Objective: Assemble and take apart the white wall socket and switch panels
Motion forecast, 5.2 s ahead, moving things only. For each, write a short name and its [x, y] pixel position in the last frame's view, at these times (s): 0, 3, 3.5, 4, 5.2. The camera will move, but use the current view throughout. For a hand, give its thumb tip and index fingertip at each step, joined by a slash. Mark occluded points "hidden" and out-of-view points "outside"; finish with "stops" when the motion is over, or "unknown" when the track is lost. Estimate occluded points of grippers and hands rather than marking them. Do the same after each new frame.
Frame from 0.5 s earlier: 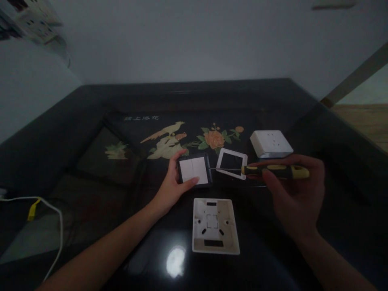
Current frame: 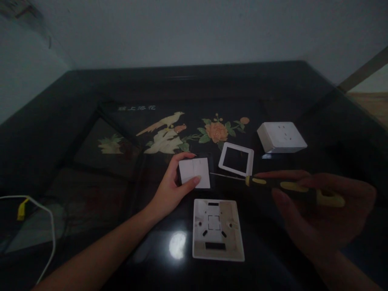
yellow and black screwdriver: [285, 187] [335, 197] [286, 231] [278, 211] [271, 209]
black switch base: [207, 171] [202, 165] [205, 171] [205, 172] [203, 168]
white switch rocker cap: [202, 172] [217, 170] stops
left hand: [200, 177]/[192, 158] [190, 170]/[178, 144] [196, 176]/[191, 161] [194, 176]/[189, 162] [193, 175]/[187, 161]
right hand: [264, 190]/[302, 175] [244, 192]/[238, 171] [280, 226]/[264, 219] [296, 199]/[265, 206] [279, 200]/[259, 205]

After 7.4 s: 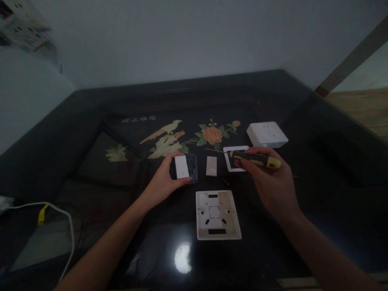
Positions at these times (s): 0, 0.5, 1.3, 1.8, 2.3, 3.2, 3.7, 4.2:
yellow and black screwdriver: [252, 158] [251, 157] [257, 156] [252, 156] [244, 157] [261, 197] [261, 198] hidden
black switch base: [190, 168] [189, 176] [183, 175] [183, 175] [180, 174] [179, 177] [183, 176] [209, 204]
white switch rocker cap: [181, 167] [179, 171] [200, 149] stops
left hand: [190, 177]/[183, 157] [186, 182]/[181, 161] [205, 157]/[200, 141] [197, 152]/[195, 136] [180, 174]/[181, 157] [179, 194]/[180, 160] [186, 192]/[181, 156] [213, 229]/[204, 169]
right hand: [239, 160]/[248, 152] [240, 159]/[248, 152] [245, 157]/[254, 150] [243, 159]/[249, 151] [250, 154]/[246, 151] [262, 204]/[254, 198] [260, 202]/[252, 191] [224, 224]/[220, 182]

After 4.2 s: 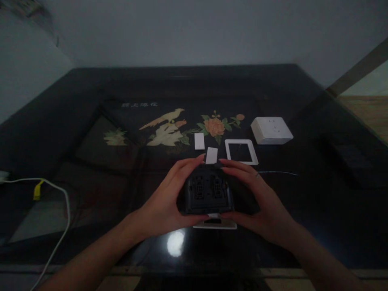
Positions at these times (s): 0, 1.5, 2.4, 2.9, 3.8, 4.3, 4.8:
black switch base: [208, 191] [222, 206] [211, 185] [210, 194] [211, 203] [213, 202] [209, 195]
white open mounting box: [215, 221] [215, 221] [215, 221] [215, 221] [209, 211] [211, 209] [208, 199]
left hand: [209, 217]/[205, 156] [205, 214]/[211, 176] [191, 176]/[197, 168] [198, 180]/[202, 174] [209, 232]/[210, 183] [206, 231]/[208, 180] [202, 218]/[204, 176]
right hand: [220, 213]/[221, 171] [237, 197]/[231, 181] [241, 193]/[246, 166] [224, 218]/[216, 180] [228, 222]/[217, 191] [229, 226]/[217, 191] [227, 218]/[218, 179]

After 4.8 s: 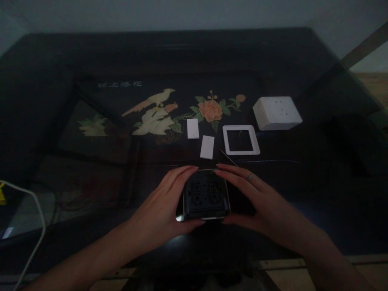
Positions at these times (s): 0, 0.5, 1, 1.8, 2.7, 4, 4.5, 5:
small metal screw: hidden hidden hidden [224, 168] [207, 202] [224, 189] stops
left hand: [197, 216]/[198, 171] [203, 224]/[200, 171] [202, 221]/[201, 172] [198, 215]/[199, 172] [201, 210]/[201, 202] [206, 225]/[205, 172] [203, 218]/[203, 171] [203, 217]/[204, 172]
right hand: [224, 215]/[215, 175] [227, 212]/[215, 178] [227, 213]/[215, 179] [230, 170]/[228, 165] [217, 198]/[213, 202] [230, 187]/[227, 190] [227, 190]/[224, 193] [227, 190]/[223, 195]

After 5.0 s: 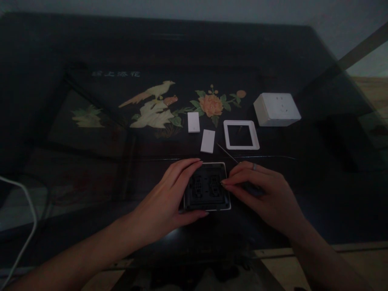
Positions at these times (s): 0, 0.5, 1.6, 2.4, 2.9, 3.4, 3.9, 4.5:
yellow and black screwdriver: [241, 165] [241, 165] [241, 165] [241, 165] [241, 165] [253, 174] [318, 157] [320, 176]
right hand: [228, 183]/[224, 188] [228, 184]/[226, 189] [228, 183]/[221, 187] [228, 185]/[222, 186] [231, 183]/[225, 181] [252, 181]/[259, 177] [321, 153]/[328, 146] [318, 163]/[323, 165]

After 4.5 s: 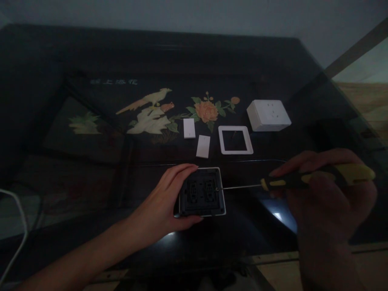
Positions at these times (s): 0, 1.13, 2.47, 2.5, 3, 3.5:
yellow and black screwdriver: [303, 179] [319, 217] [291, 212] [291, 213] [293, 192] [292, 191]
right hand: [302, 168]/[306, 169] [273, 200]/[292, 205] unknown

